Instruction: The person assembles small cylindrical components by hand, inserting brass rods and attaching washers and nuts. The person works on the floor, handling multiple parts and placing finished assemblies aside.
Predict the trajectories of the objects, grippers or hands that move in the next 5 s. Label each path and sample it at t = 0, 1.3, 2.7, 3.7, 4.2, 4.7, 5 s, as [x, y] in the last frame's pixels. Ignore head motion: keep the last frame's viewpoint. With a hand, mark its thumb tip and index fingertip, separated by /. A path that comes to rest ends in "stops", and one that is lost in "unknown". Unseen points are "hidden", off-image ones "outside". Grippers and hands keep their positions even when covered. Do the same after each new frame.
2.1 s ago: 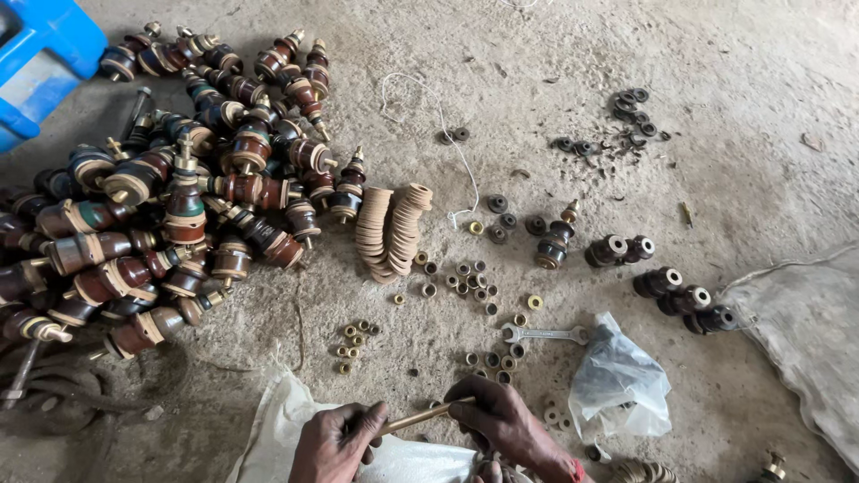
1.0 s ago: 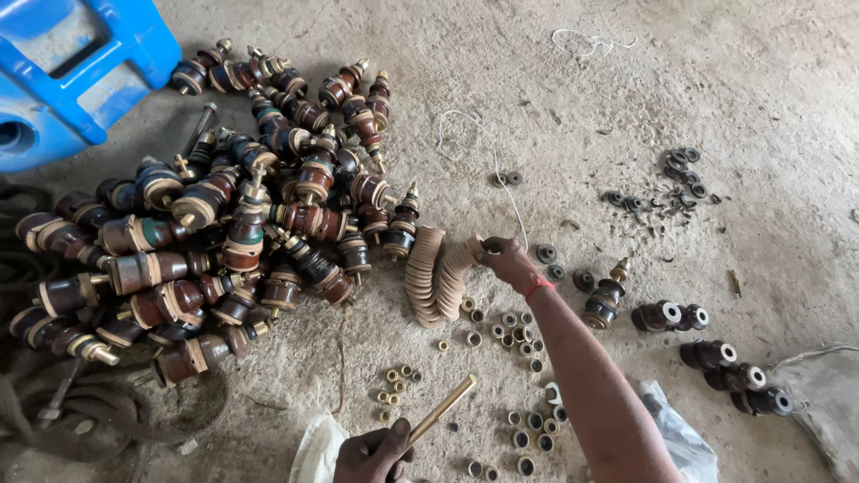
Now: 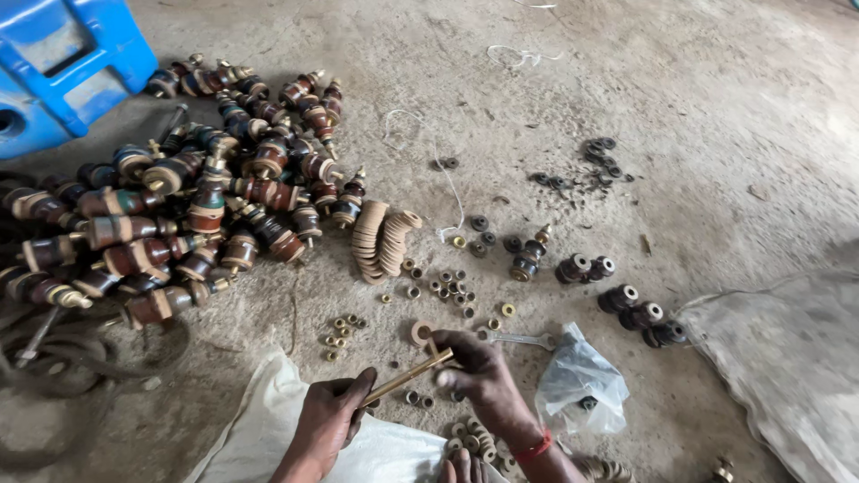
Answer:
threaded brass rod: [403, 380] [410, 401] [378, 369] [403, 380] [409, 384] [427, 381] [424, 400]
large cork washer: [421, 333] [421, 333] [423, 335] [378, 398] [387, 409] hidden hidden
brown ceramic insulator body: [574, 267] [562, 306] [443, 312] [475, 338] [459, 345] [383, 402] [383, 409]
dark ceramic base ring: [564, 272] [560, 320] [344, 394] [357, 406] [365, 416] [360, 421] [356, 424]
left hand: [368, 371]/[366, 407] [368, 372]/[375, 381] [338, 361]/[359, 367] [347, 361]/[384, 372] [374, 369]/[389, 390] [375, 369]/[391, 396] [387, 399]/[389, 389]
right hand: [428, 387]/[424, 344] [571, 295]/[570, 293] [433, 321]/[437, 315] [506, 308]/[484, 291] [477, 327]/[470, 312] [407, 405]/[407, 372] [409, 424]/[410, 390]

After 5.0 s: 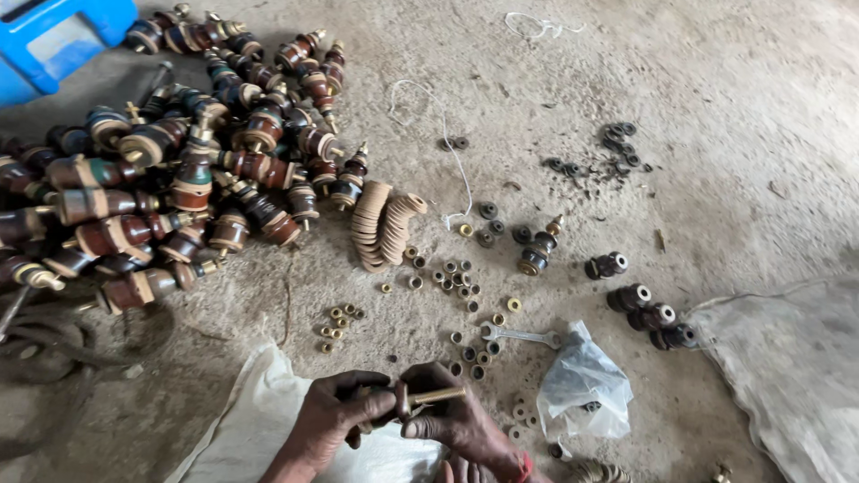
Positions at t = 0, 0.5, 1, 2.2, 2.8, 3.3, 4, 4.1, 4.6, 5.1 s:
threaded brass rod: [425, 397] [404, 375] [417, 385] [380, 334] [361, 321] [391, 351] [401, 357] [402, 364] [401, 354] [421, 370]
brown ceramic insulator body: [381, 405] [363, 392] [380, 403] [344, 365] [325, 357] [355, 377] [366, 386] [367, 390] [360, 386] [375, 397]
dark ceramic base ring: [352, 420] [333, 415] [352, 424] [323, 391] [310, 387] [330, 405] [342, 417] [344, 420] [337, 417] [350, 423]
small cork washer: hidden hidden [451, 375] [358, 349] [336, 342] [369, 365] hidden hidden hidden hidden
brass cap: hidden hidden hidden [416, 316] [343, 337] [377, 361] [384, 370] [384, 375] [380, 371] [398, 383]
shiny brass washer: [513, 305] [513, 305] [513, 305] [513, 305] [513, 305] [523, 310] [425, 342] [419, 354] [387, 366] [407, 379]
left hand: [387, 396]/[388, 383] [353, 369]/[360, 378] [375, 378]/[378, 384] [334, 347]/[339, 352] [315, 341]/[326, 346] [344, 363]/[347, 366] [356, 368]/[357, 374] [358, 371]/[358, 374] [334, 367]/[347, 363] [354, 374]/[367, 374]
right hand: [409, 426]/[410, 385] [510, 410]/[520, 402] [459, 374]/[454, 351] [415, 304]/[409, 296] [456, 298]/[455, 289] [523, 311]/[525, 309] [429, 355]/[429, 334] [427, 357]/[427, 337] [517, 349]/[514, 340] [582, 408]/[588, 398]

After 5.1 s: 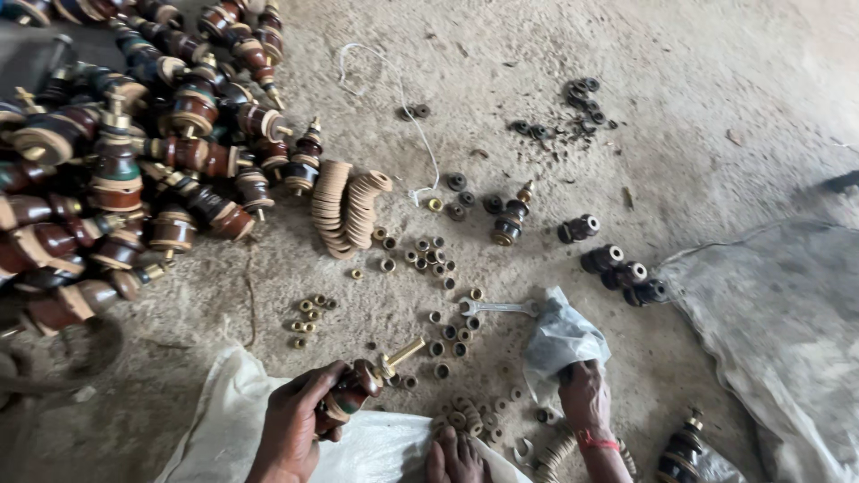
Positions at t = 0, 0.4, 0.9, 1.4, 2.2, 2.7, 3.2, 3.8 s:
threaded brass rod: [399, 357] [410, 367] [414, 384] [422, 407] [391, 355] [330, 316] [328, 308] [380, 352]
brown ceramic insulator body: [353, 390] [361, 395] [364, 397] [379, 416] [345, 385] [297, 360] [290, 356] [325, 379]
dark ceramic base ring: [329, 420] [334, 421] hidden hidden [322, 413] [280, 397] [273, 392] [294, 406]
brass cap: [376, 373] [385, 381] [387, 388] [398, 411] [368, 368] [313, 337] [308, 332] [351, 363]
shiny brass washer: [385, 366] [394, 376] [396, 386] [404, 409] [373, 364] [316, 332] [312, 326] [354, 361]
black rubber washer: hidden [466, 364] [445, 378] [410, 409] [379, 362] [320, 327] [318, 321] [362, 359]
small brass cup ring: hidden hidden hidden hidden [405, 346] [325, 321] [323, 315] [372, 355]
small brass nut: hidden hidden hidden hidden hidden hidden [360, 288] [404, 343]
left hand: [327, 370]/[342, 368] [344, 373]/[353, 378] [357, 385]/[357, 387] [365, 394]/[360, 400] [326, 359]/[334, 369] [265, 354]/[281, 356] [257, 346]/[271, 349] [306, 353]/[314, 364]
right hand: [562, 373]/[566, 363] [477, 380]/[471, 359] [455, 396]/[446, 371] [442, 379]/[428, 367] [417, 339]/[422, 335] [341, 320]/[340, 298] [359, 286]/[355, 276] [411, 351]/[402, 338]

